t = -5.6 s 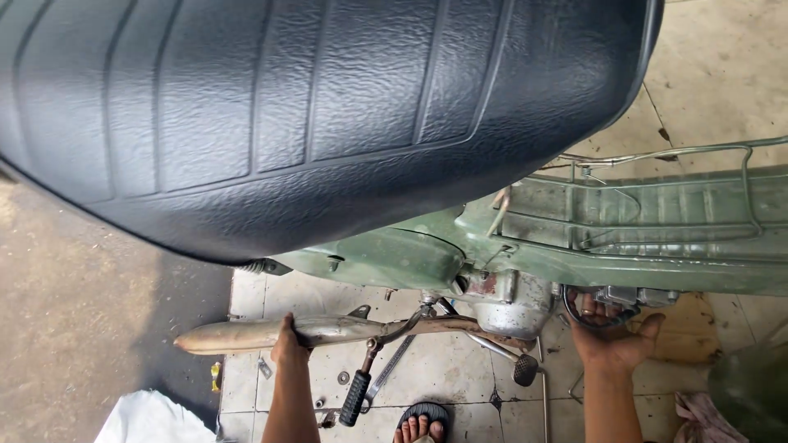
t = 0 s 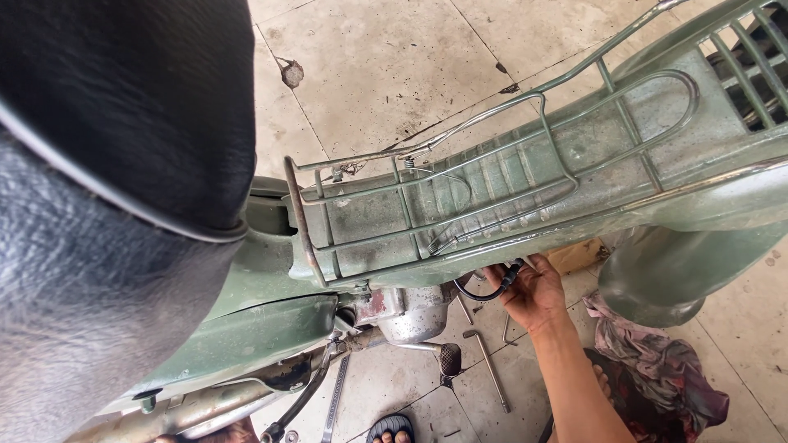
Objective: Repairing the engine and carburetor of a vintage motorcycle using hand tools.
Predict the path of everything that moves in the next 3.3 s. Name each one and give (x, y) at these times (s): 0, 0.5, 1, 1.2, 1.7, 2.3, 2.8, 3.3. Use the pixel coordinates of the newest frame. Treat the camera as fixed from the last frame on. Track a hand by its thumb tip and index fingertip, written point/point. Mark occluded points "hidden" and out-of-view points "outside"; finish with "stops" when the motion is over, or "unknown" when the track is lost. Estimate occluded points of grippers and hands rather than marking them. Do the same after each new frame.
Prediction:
right hand: (533, 253)/(517, 254) (489, 265)/(492, 264) (491, 266)/(494, 265) (494, 267)/(502, 268) (494, 263)/(502, 265) (486, 266)/(497, 253) (484, 254)/(492, 257) (489, 268)/(492, 264)

